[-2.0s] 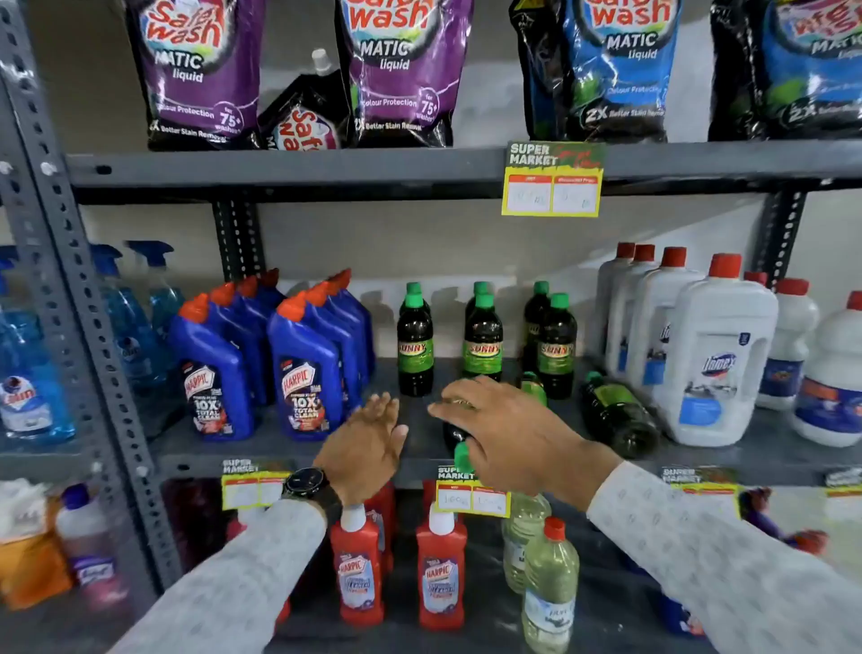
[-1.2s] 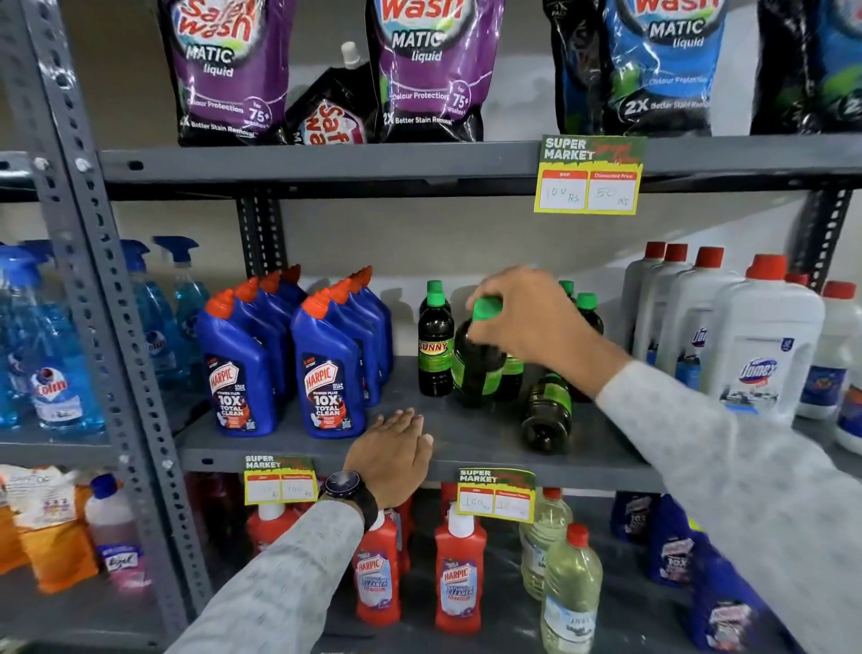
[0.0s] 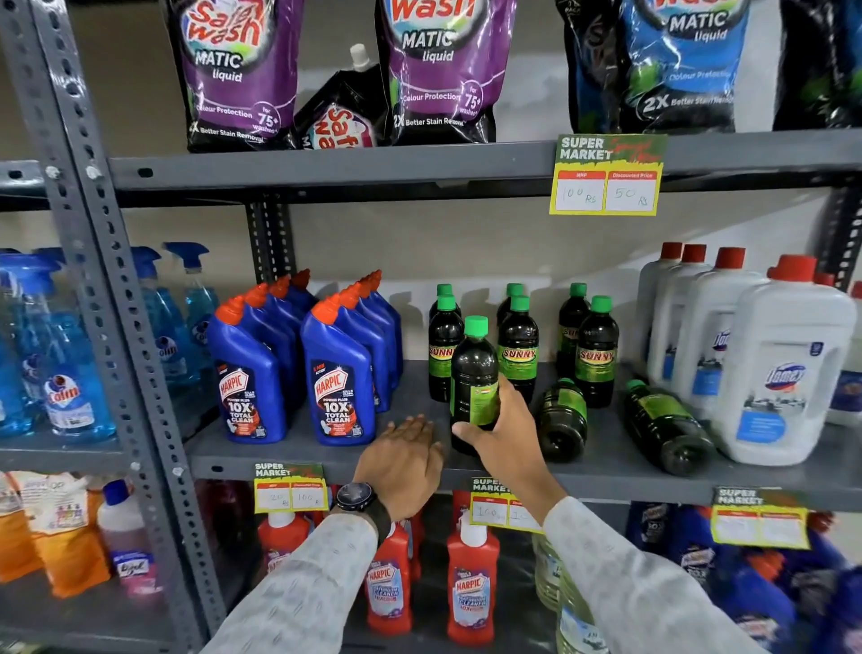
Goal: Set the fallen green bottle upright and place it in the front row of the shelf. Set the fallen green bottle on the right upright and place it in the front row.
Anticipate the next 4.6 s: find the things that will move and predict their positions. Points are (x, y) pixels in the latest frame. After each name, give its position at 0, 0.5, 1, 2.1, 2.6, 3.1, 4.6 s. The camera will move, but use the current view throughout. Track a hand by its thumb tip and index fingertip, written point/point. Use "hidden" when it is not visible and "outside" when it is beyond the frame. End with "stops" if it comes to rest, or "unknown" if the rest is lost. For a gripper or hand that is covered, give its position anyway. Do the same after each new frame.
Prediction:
dark Sunny bottle with green cap: (562, 417) (562, 417) (562, 417) (562, 417) (561, 427) (576, 370) (553, 392)
right hand: (453, 431)/(480, 376) (452, 434)/(479, 378) (453, 436)/(482, 378) (446, 439)/(491, 385) (540, 391)/(573, 407) (552, 361)/(574, 364) (535, 427)/(548, 388)

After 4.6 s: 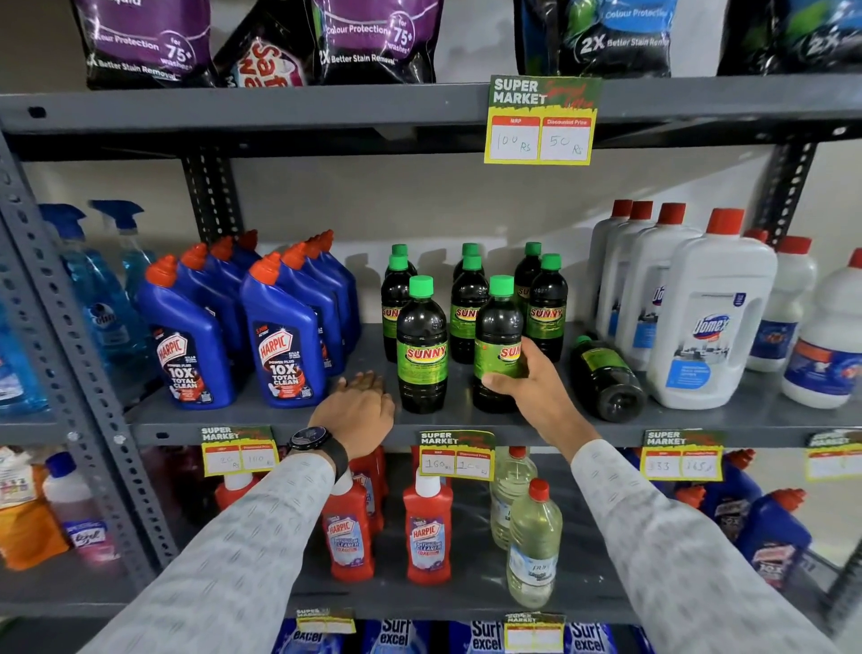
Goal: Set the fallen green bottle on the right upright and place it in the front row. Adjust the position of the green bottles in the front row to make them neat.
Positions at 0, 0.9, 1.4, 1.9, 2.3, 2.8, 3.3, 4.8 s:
dark Sunny bottle with green cap: (605, 378) (605, 378) (603, 386) (598, 361) (572, 329) (564, 346) stops
left hand: (384, 395)/(378, 375) (384, 395)/(378, 375) (388, 396)/(381, 384) (388, 394)/(381, 376) (390, 393)/(384, 374) (389, 393)/(382, 374) (390, 393)/(383, 372) (444, 387)/(418, 339)
right hand: (482, 382)/(496, 344) (468, 387)/(508, 341) (570, 361)/(604, 353) (566, 343)/(599, 350) (535, 344)/(594, 325) (535, 360)/(588, 333) (533, 373)/(568, 341) (476, 393)/(532, 349)

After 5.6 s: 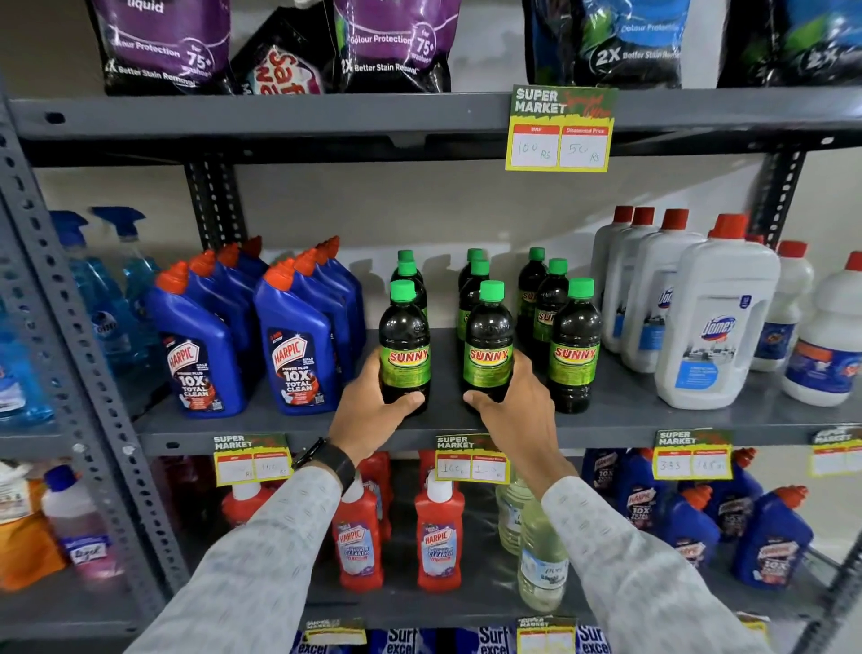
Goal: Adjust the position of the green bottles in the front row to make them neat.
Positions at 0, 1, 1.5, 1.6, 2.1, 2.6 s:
left hand: (422, 396)/(397, 347) (394, 377)/(360, 345) (509, 386)/(468, 342) (511, 387)/(476, 344) (508, 397)/(476, 344) (504, 396)/(468, 346)
right hand: (467, 393)/(504, 353) (506, 387)/(546, 344) (559, 390)/(598, 356) stops

